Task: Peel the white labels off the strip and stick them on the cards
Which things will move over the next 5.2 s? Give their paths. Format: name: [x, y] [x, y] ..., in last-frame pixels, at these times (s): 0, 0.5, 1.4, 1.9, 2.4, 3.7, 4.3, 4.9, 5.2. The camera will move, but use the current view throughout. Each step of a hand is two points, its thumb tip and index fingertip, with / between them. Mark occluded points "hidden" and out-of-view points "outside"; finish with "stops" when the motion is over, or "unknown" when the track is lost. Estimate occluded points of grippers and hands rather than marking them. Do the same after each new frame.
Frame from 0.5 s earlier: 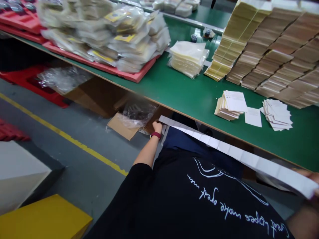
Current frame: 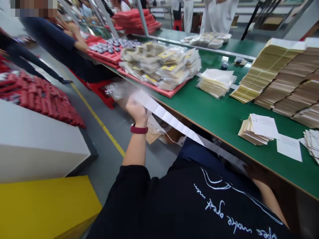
long white label strip: [179, 126] [205, 118] outside [298, 140] [263, 140] [256, 135] [263, 131] [266, 140] [255, 136]
white printed card: [264, 126] [264, 126] [264, 126] [264, 126] [264, 126] [267, 120] [301, 122] stops
small white label: hidden hidden hidden hidden outside [266, 128] hidden hidden hidden
small white label: hidden hidden hidden hidden hidden hidden hidden [316, 122] [272, 122]
left hand: [139, 97]/[140, 95] [221, 54]/[216, 43] outside outside/[309, 112] [263, 138]/[259, 141] [255, 132]/[257, 133] [265, 126]/[254, 131] [258, 132]/[245, 132] [248, 131]/[248, 133]
right hand: [243, 165]/[240, 169] [247, 171]/[240, 166] outside [316, 128]/outside outside [270, 124]/[275, 129] [281, 132]/[283, 127] outside [278, 119]/[280, 123]

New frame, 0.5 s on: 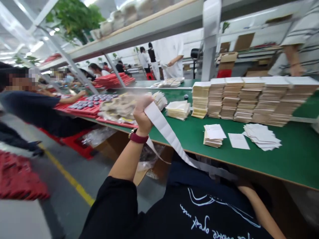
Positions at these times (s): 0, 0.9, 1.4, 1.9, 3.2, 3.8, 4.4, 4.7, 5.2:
long white label strip: [172, 139] [246, 149] [222, 136] [211, 143] [210, 141] [211, 136] [215, 142] [210, 142] [212, 143]
white printed card: [215, 131] [215, 131] [215, 131] [215, 131] [215, 128] [225, 124] stops
small white label: hidden hidden hidden [234, 124] [218, 133] hidden hidden hidden hidden
small white label: hidden hidden hidden hidden hidden hidden [230, 122] [217, 128] [216, 132]
left hand: [156, 103]/[152, 99] [247, 131]/[244, 118] [227, 127]/[221, 118] [210, 142]/[210, 145] [209, 139]/[211, 139] [210, 132]/[208, 138] [209, 138]/[203, 141] [205, 139]/[206, 141] [207, 139]/[207, 141]
right hand: [229, 176]/[223, 174] [249, 125]/[249, 123] [226, 126]/[229, 127] [238, 124]/[238, 124] [219, 130]/[223, 132] [220, 134]/[220, 130] [234, 122]/[234, 122] [219, 125]/[221, 128] [217, 128]/[219, 129]

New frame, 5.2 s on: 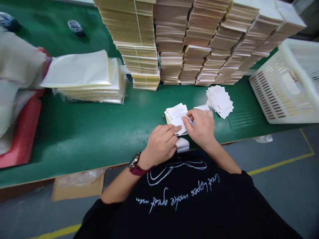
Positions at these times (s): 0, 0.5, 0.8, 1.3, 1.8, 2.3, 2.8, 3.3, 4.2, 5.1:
white printed card: [179, 118] [183, 117] [198, 110] [209, 114] [209, 114] [209, 114] [209, 114] hidden hidden hidden
white printed card: hidden hidden [181, 117] [181, 117] [181, 117] [181, 117] [181, 117] [181, 117] [181, 117] [190, 114]
small white label: [183, 123] [186, 122] [200, 115] hidden hidden hidden hidden hidden hidden hidden
small white label: hidden hidden hidden hidden hidden [200, 110] [190, 101] [183, 94] [191, 88] [210, 83]
small white label: hidden hidden hidden hidden hidden hidden [200, 130] [186, 120] [185, 121] [191, 119]
left hand: [174, 141]/[175, 144] [174, 141]/[176, 143] [174, 140]/[176, 142] [173, 136]/[177, 131] [180, 147]/[181, 148] [176, 138]/[175, 139] [182, 141]/[183, 144] [176, 140]/[180, 139] [177, 140]/[180, 139] [177, 140]/[182, 138]
right hand: [184, 116]/[186, 115] [189, 116]/[194, 119] [206, 111]/[203, 113] [186, 151]/[182, 146] [201, 146]/[198, 148] [189, 144]/[206, 121] [198, 143]/[213, 139] [189, 114]/[189, 97] [186, 115]/[196, 92] [195, 113]/[211, 89]

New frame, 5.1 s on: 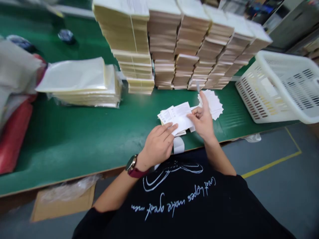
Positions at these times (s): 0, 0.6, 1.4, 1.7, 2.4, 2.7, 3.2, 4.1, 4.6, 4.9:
long white label strip: [178, 145] [178, 147] [178, 145] [178, 145] [176, 144] [175, 145] [172, 147] [176, 148] [181, 147] [177, 145]
white printed card: [182, 117] [198, 116] [195, 112] [195, 112] hidden hidden hidden hidden hidden hidden
small white label: [198, 88] [191, 103] [182, 121] [179, 124] hidden hidden hidden hidden hidden hidden
small white label: hidden hidden hidden hidden hidden hidden [193, 111] [180, 129] [222, 91] [183, 101]
small white label: hidden hidden hidden hidden hidden hidden hidden hidden [202, 117] [183, 124]
left hand: [171, 142]/[176, 139] [170, 138]/[176, 138] [171, 141]/[175, 139] [172, 141]/[175, 140] [167, 136]/[168, 139] [169, 139]/[171, 133] [165, 138]/[164, 144] [170, 142]/[172, 145] [172, 140]/[172, 141] [170, 141]/[173, 142]
right hand: [187, 115]/[200, 94] [207, 114]/[207, 103] [185, 118]/[184, 116] [183, 119]/[183, 113] [190, 134]/[191, 116] [179, 141]/[177, 135] [181, 145]/[196, 123] [184, 140]/[185, 138] [208, 114]/[222, 104] [186, 119]/[188, 105]

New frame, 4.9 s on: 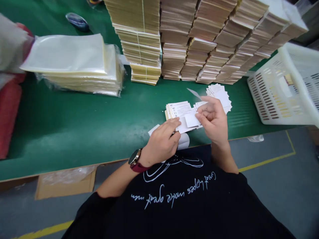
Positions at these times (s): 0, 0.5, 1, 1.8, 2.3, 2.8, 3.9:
white printed card: [182, 115] [182, 115] [186, 116] [207, 110] [207, 110] [207, 110] hidden
white printed card: hidden hidden hidden [187, 117] [187, 117] [187, 117] [213, 114]
small white label: [194, 94] [186, 97] [198, 89] [212, 111] [189, 120] [189, 122] hidden
right hand: [196, 115]/[200, 99] [192, 117]/[192, 103] [190, 117]/[200, 96] [219, 111]/[219, 110] [192, 117]/[193, 119] [192, 116]/[193, 115] [208, 144]/[210, 142]

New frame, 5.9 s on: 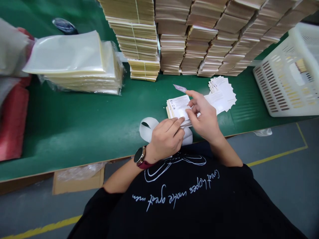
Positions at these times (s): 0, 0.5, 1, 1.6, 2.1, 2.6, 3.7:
white printed card: [180, 108] [180, 108] [180, 108] [187, 107] [190, 108] [205, 105] [212, 102]
small white label: [180, 88] [177, 83] [194, 80] [207, 72] [212, 69] [235, 66] [191, 113]
small white label: [182, 114] [182, 115] [182, 115] [189, 113] [192, 114] [207, 110] hidden
right hand: [189, 110]/[184, 93] [186, 108]/[182, 90] [192, 104]/[199, 86] [191, 105]/[208, 80] [196, 101]/[212, 77] [215, 101]/[230, 75] [195, 108]/[193, 111]

